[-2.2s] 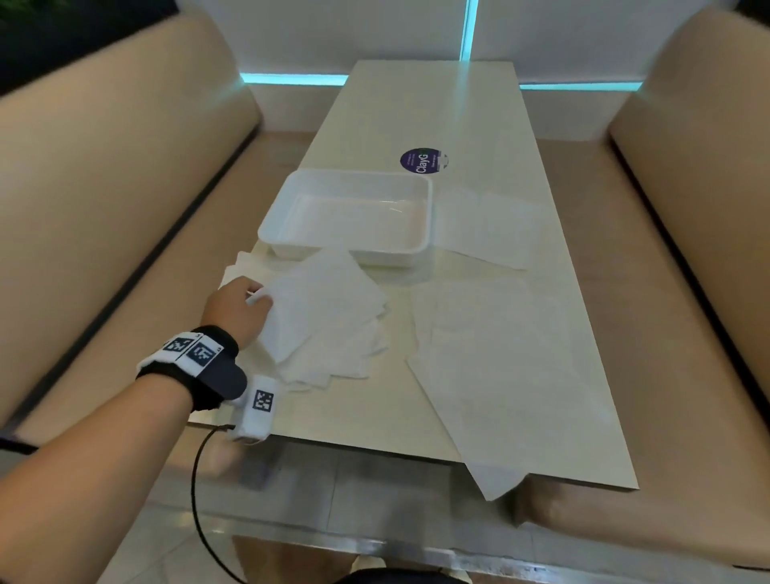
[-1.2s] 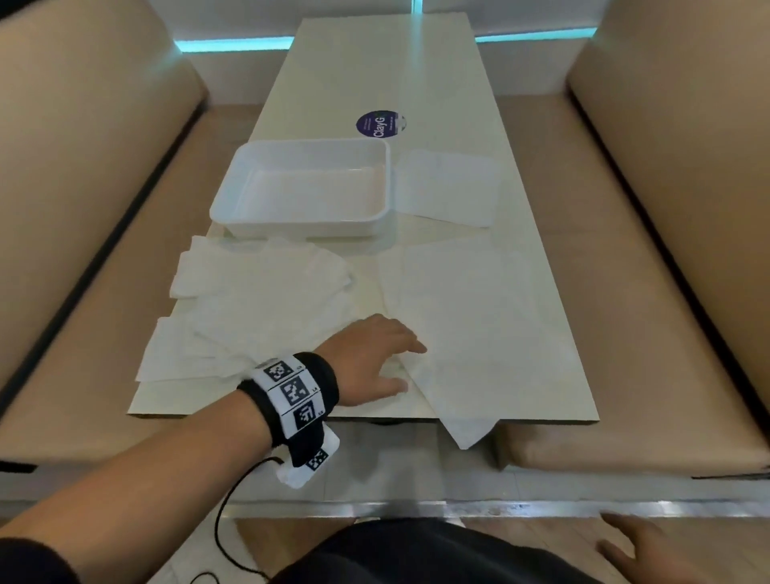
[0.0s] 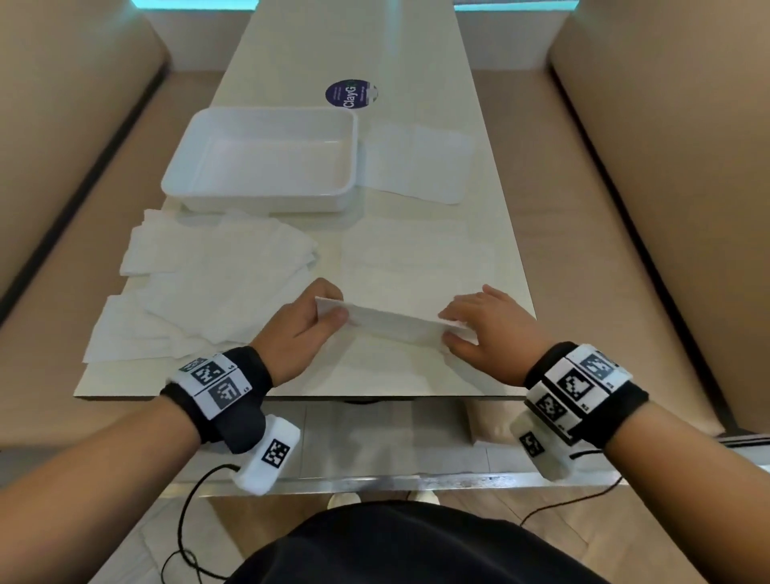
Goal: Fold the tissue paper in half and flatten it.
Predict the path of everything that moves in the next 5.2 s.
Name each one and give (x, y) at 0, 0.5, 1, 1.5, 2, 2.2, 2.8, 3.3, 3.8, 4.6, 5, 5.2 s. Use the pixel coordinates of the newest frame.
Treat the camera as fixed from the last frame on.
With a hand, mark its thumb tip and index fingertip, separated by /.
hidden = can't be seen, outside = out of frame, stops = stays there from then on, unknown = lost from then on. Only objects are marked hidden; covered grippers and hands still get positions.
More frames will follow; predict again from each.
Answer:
white tissue sheet: (395, 323) (389, 308) (388, 315) (396, 312) (393, 308) (396, 307) (392, 313) (389, 325) (393, 321) (390, 307) (382, 274) (334, 246)
left hand: (346, 306)/(339, 312) (341, 312)/(320, 269) (335, 331)/(325, 277) (376, 322)/(382, 309) (384, 313)/(387, 286) (387, 323)/(386, 284) (402, 343)/(406, 295) (362, 356)/(356, 302) (354, 363)/(367, 339) (372, 317)/(369, 307) (337, 259)/(329, 263) (297, 228)/(291, 230)
right hand: (443, 330)/(444, 326) (439, 302)/(450, 285) (440, 314)/(450, 286) (405, 299)/(397, 275) (401, 318)/(396, 288) (403, 323)/(399, 285) (387, 331)/(378, 284) (414, 349)/(420, 299) (416, 352)/(423, 297) (412, 307)/(396, 291) (441, 337)/(444, 286) (441, 336)/(443, 289)

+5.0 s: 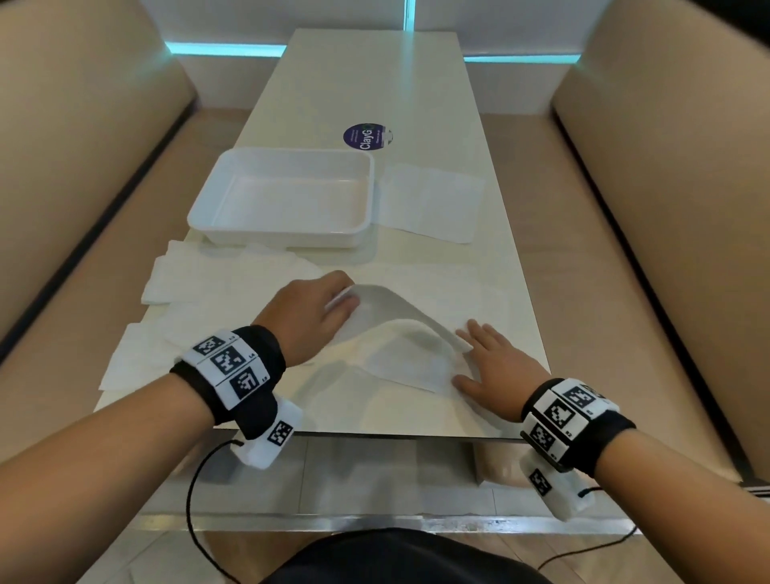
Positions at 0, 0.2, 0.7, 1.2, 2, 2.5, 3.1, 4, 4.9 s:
white tissue sheet: (395, 311) (350, 283) (268, 273) (249, 294) stops
white tissue sheet: (411, 355) (411, 355) (411, 355) (418, 331) (430, 321) (422, 318) (438, 330) (444, 326) (448, 314)
left hand: (355, 298)/(346, 301) (318, 267)/(312, 269) (253, 294)/(267, 276) (349, 357)/(349, 293) (391, 333)/(366, 295) (381, 338)/(371, 299) (421, 353)/(416, 312) (410, 360)/(412, 330) (412, 334)/(409, 328)
right hand: (452, 375)/(456, 324) (452, 375)/(455, 327) (455, 360)/(450, 362) (464, 335)/(457, 341) (476, 314)/(473, 307) (452, 320)/(448, 276) (445, 350)/(453, 307) (471, 344)/(457, 339) (471, 318)/(469, 319)

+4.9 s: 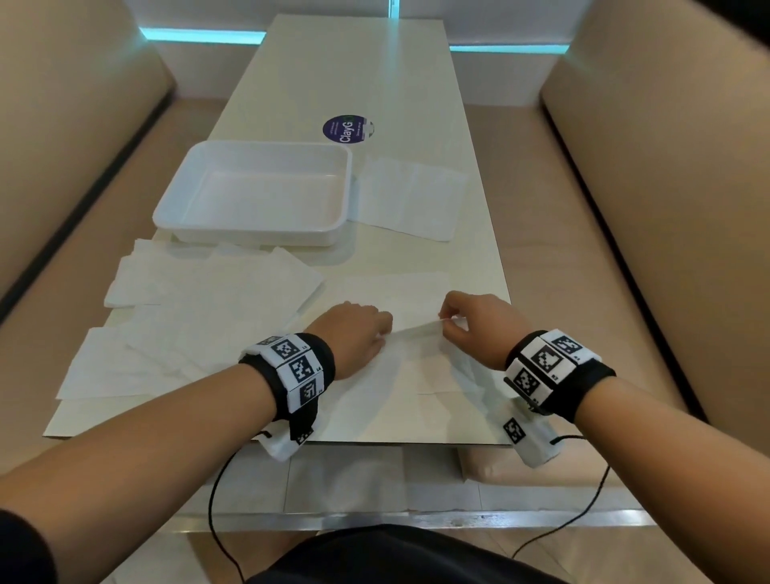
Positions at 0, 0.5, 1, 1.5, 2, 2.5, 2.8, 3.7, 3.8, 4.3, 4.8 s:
white tissue sheet: (415, 320) (412, 345) (386, 358) (400, 359) (411, 361) (413, 360) (420, 346) (252, 293) (246, 314) (247, 325) (236, 305)
white tissue sheet: (397, 291) (397, 291) (397, 291) (397, 291) (397, 291) (397, 291) (397, 291) (397, 291) (397, 291) (388, 326) (382, 329)
left hand: (386, 336)/(384, 330) (357, 315)/(338, 332) (377, 336)/(379, 297) (384, 382)/(370, 327) (381, 385)/(364, 327) (382, 384)/(365, 325) (402, 339)/(393, 278) (222, 262)/(216, 272) (217, 280)/(208, 284) (269, 314)/(258, 266) (339, 318)/(326, 322)
right hand: (446, 320)/(445, 321) (459, 309)/(463, 303) (396, 365)/(386, 328) (419, 380)/(437, 325) (454, 345)/(462, 330) (462, 327)/(459, 314) (439, 313)/(430, 291) (404, 376)/(400, 342) (403, 373)/(399, 343) (409, 343)/(412, 350) (421, 372)/(433, 327)

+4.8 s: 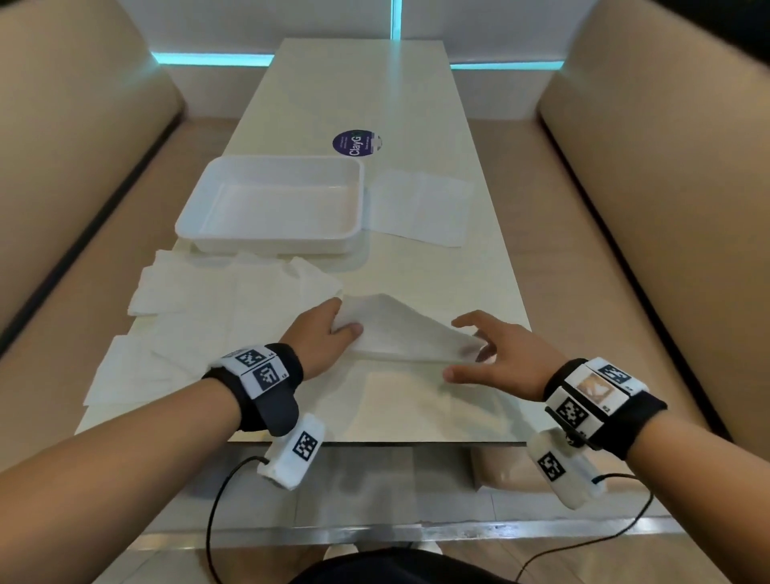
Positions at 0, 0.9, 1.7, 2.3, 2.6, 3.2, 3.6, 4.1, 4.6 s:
white tissue sheet: (403, 330) (403, 347) (396, 347) (411, 349) (414, 346) (398, 291) (357, 269) (302, 303) (274, 327)
white tissue sheet: (419, 207) (419, 207) (419, 207) (419, 207) (419, 207) (419, 207) (426, 206) (414, 299) (428, 333)
left hand: (360, 321)/(346, 326) (376, 346)/(384, 306) (383, 374)/(370, 324) (395, 376)/(399, 354) (393, 353)/(385, 355) (369, 294)/(353, 311) (335, 275)/(321, 297) (272, 297)/(257, 316) (251, 323)/(225, 294)
right hand: (443, 371)/(452, 327) (426, 338)/(418, 302) (415, 359)/(422, 313) (431, 367)/(429, 323) (424, 387)/(415, 339) (437, 252)/(445, 255) (433, 243)/(431, 240) (441, 332)/(443, 332) (452, 371)/(449, 371)

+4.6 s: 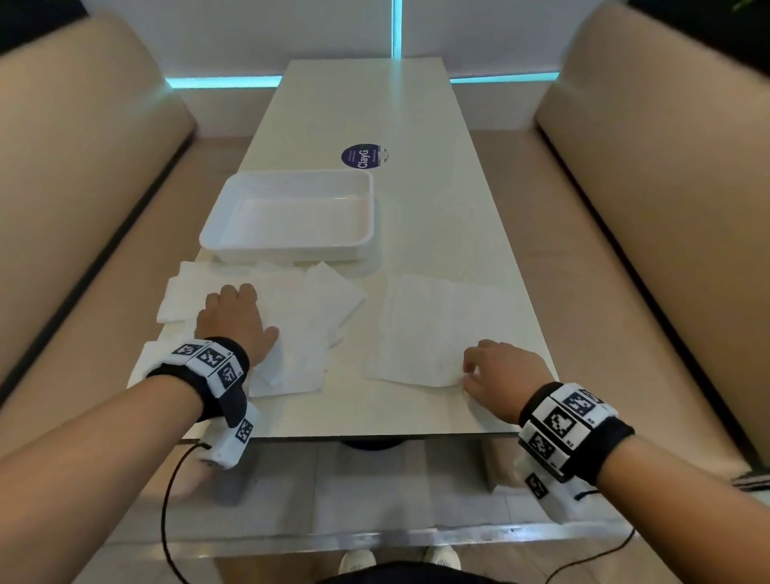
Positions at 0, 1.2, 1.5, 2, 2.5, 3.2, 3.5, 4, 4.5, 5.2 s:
white tissue sheet: (295, 331) (314, 314) stops
white tissue sheet: (443, 331) (439, 334) (438, 342) (424, 338) (422, 334) (420, 334) (417, 331) (427, 338) (414, 334) (431, 334)
left hand: (274, 327)/(249, 300) (392, 368)/(401, 363) (418, 411)/(422, 363) (386, 340)/(377, 355) (381, 350)/(364, 331) (386, 345)/(375, 300) (413, 356)/(408, 321) (398, 367)/(381, 324) (405, 358)/(386, 318) (422, 365)/(424, 349)
right hand: (466, 368)/(463, 368) (455, 382)/(441, 377) (432, 399)/(441, 393) (448, 346)/(446, 312) (469, 321)/(471, 301) (429, 356)/(417, 321) (428, 347)/(417, 311) (466, 358)/(473, 316) (430, 357)/(427, 317) (453, 363)/(438, 334)

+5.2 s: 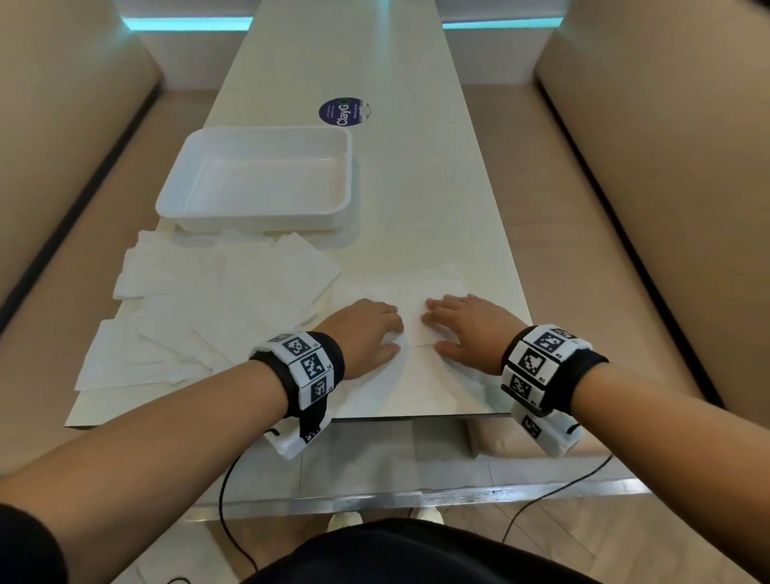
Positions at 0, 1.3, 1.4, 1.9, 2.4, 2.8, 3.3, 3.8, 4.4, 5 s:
white tissue sheet: (409, 311) (412, 294) (406, 283) (312, 219) (266, 300) (258, 307) stops
white tissue sheet: (411, 371) (411, 371) (411, 371) (411, 371) (384, 368) (381, 375) (401, 336) (408, 347) (446, 355) (429, 360)
left hand: (399, 343)/(402, 325) (389, 296)/(391, 301) (380, 287)/(383, 293) (279, 225)/(295, 193) (295, 323)/(286, 297) (348, 363)/(366, 336) (367, 344)/(355, 327) (397, 354)/(405, 318) (395, 341)/(399, 318) (396, 355)/(391, 309)
right hand: (432, 340)/(417, 310) (427, 332)/(434, 327) (416, 367)/(409, 346) (393, 414)/(397, 328) (418, 413)/(396, 365) (430, 348)/(438, 354) (436, 319)/(430, 288) (416, 363)/(408, 320) (471, 358)/(474, 327) (436, 349)/(449, 302)

